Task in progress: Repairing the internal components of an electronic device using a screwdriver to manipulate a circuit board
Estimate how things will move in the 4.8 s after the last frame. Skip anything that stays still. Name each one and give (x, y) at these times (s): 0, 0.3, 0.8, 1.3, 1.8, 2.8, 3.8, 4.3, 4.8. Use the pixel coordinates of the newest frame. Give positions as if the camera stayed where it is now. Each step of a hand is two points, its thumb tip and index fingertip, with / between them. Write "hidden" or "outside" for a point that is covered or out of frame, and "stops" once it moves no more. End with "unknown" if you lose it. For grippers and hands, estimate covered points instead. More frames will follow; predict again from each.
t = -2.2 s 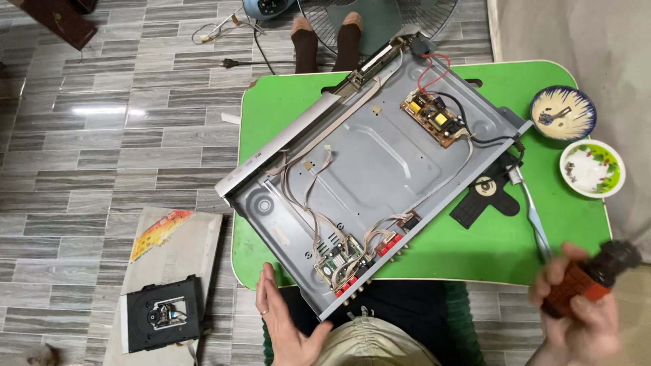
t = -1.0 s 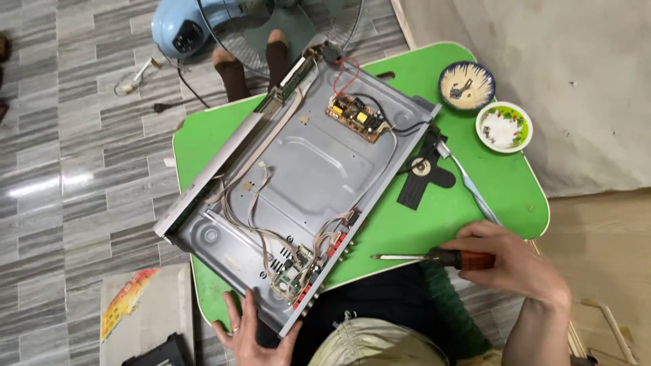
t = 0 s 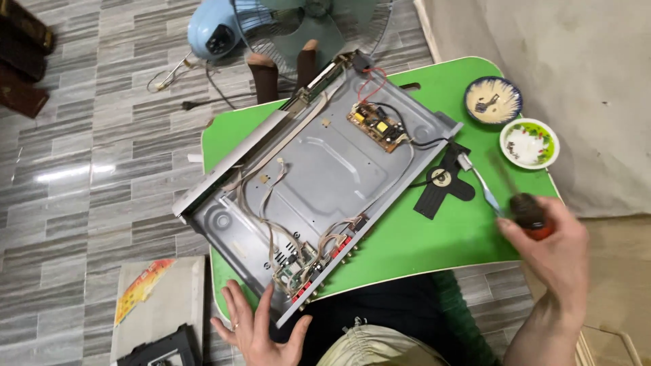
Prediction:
orange-handled screwdriver: (526, 208) (522, 220) (531, 197) (438, 220) (475, 217) (475, 225) (480, 212) (519, 219) (555, 225)
open silver DVD player chassis: (315, 183) (320, 181) (324, 183) (323, 182) (324, 195) (319, 198) (326, 187) stops
blue and white toothbrush: (488, 195) (496, 203) (508, 182) (510, 176) stops
black plastic disc clamp bracket: (442, 181) (442, 181) (442, 181) (448, 178) (475, 180) (461, 173) stops
left hand: (311, 314)/(271, 285) (349, 288)/(327, 266) (360, 245)/(345, 232) (357, 244)/(348, 232) (337, 268)/(331, 260) (249, 316)/(248, 297) (237, 269)/(230, 256) (224, 275)/(209, 257) (224, 278)/(195, 263)
right hand: (500, 224)/(519, 203) (500, 233)/(524, 236) (518, 210)/(547, 205) (432, 225)/(444, 216) (460, 228)/(475, 215) (459, 242)/(473, 223) (483, 233)/(493, 206) unknown

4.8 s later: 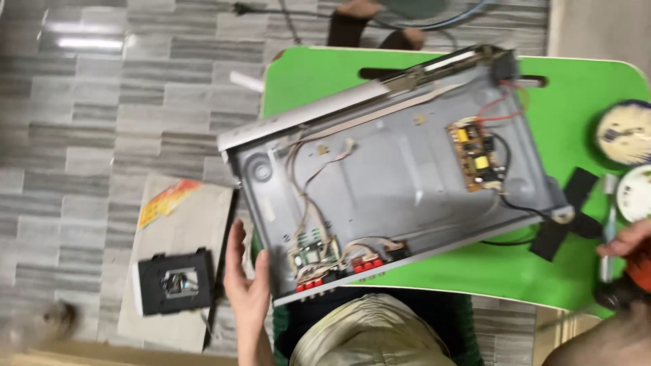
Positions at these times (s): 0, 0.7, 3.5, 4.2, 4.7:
orange-handled screwdriver: (620, 290) (584, 191) hidden (595, 209) (562, 192)
open silver DVD player chassis: (392, 178) (388, 185) (397, 200) (396, 219) (393, 219)
left hand: (263, 252)/(235, 226) (263, 233)/(249, 216) (440, 300)/(433, 278) (458, 307)/(457, 284) (457, 307)/(456, 284)
right hand: (632, 252)/(624, 237) (557, 194)/(582, 199) unknown

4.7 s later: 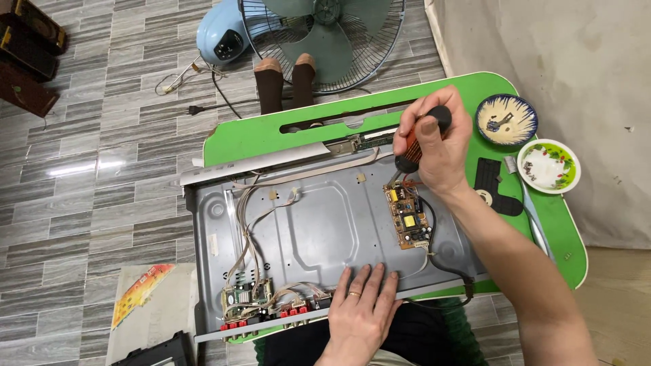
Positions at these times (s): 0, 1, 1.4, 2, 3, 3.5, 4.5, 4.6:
orange-handled screwdriver: (408, 162) (400, 169) (403, 165) (401, 160) (409, 150) (397, 155) (388, 156) (392, 160)
left hand: (402, 296)/(395, 274) (400, 296)/(392, 278) (404, 294)/(394, 278) (400, 303)/(390, 276) (386, 186)/(391, 178) (386, 183)/(383, 182) (398, 173)/(396, 171) (402, 176)/(400, 170)
right hand: (426, 122)/(425, 114) (390, 139)/(412, 131) (404, 122)/(417, 122) (398, 141)/(402, 128) (412, 140)/(404, 103) (413, 144)/(401, 98) (384, 145)/(394, 97) (409, 142)/(400, 104)

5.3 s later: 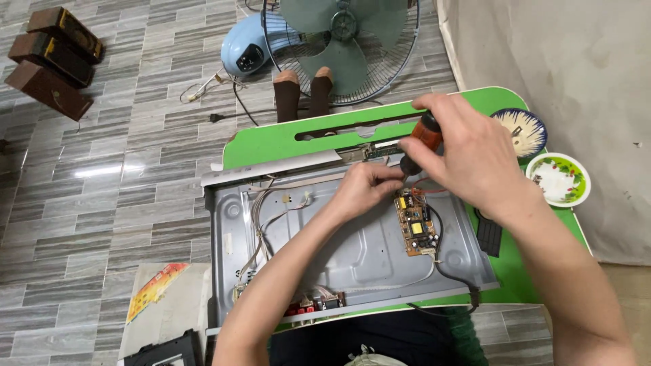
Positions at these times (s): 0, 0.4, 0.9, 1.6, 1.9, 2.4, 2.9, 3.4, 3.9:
left hand: (401, 184)/(407, 177) (394, 195)/(400, 190) (396, 197)/(398, 191) (396, 196)/(390, 193) (397, 197)/(398, 192) stops
right hand: (408, 143)/(419, 103) (402, 159)/(410, 120) (406, 165)/(406, 125) (418, 153)/(417, 109) (431, 162)/(410, 122) (429, 155)/(416, 121) (414, 162)/(412, 123) (429, 159)/(416, 122) (432, 165)/(422, 117)

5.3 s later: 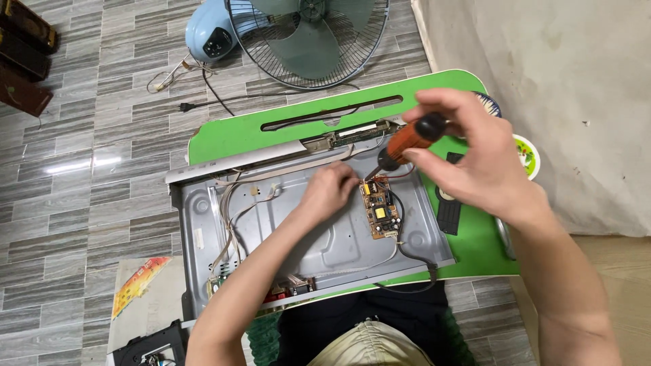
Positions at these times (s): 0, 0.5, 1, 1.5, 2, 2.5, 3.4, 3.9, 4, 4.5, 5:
orange-handled screwdriver: (393, 156) (380, 154) (379, 153) (377, 153) (375, 154) (367, 157) (378, 155) (371, 148) (369, 150) (366, 152) (374, 154)
right hand: (407, 152)/(423, 96) (391, 145)/(394, 96) (390, 143)/(394, 94) (388, 142)/(394, 94) (387, 144)/(388, 98) (378, 153)/(361, 123) (374, 145)/(374, 105) (368, 144)/(357, 114) (367, 147)/(353, 112) (371, 152)/(353, 112) (385, 157)/(360, 117)

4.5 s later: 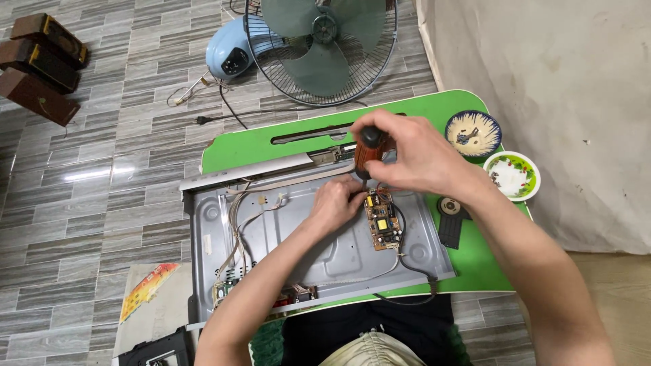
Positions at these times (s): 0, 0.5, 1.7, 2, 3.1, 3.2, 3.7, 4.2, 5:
orange-handled screwdriver: (365, 165) (372, 166) (448, 196) (453, 200) (428, 164) (425, 163) (423, 160) (418, 160) (403, 151)
left hand: (365, 196)/(363, 192) (363, 196)/(363, 194) (351, 189)/(358, 190) (356, 196)/(360, 189) (353, 203)/(351, 202) (352, 202)/(352, 201) (351, 198)/(352, 196) (355, 195)/(357, 192) (406, 170)/(409, 149)
right hand: (370, 165)/(353, 128) (383, 169)/(359, 132) (484, 190)/(506, 153) (487, 196)/(514, 160) (437, 160)/(454, 125) (435, 159)/(448, 124) (428, 155)/(440, 120) (424, 153)/(430, 118) (404, 155)/(404, 122)

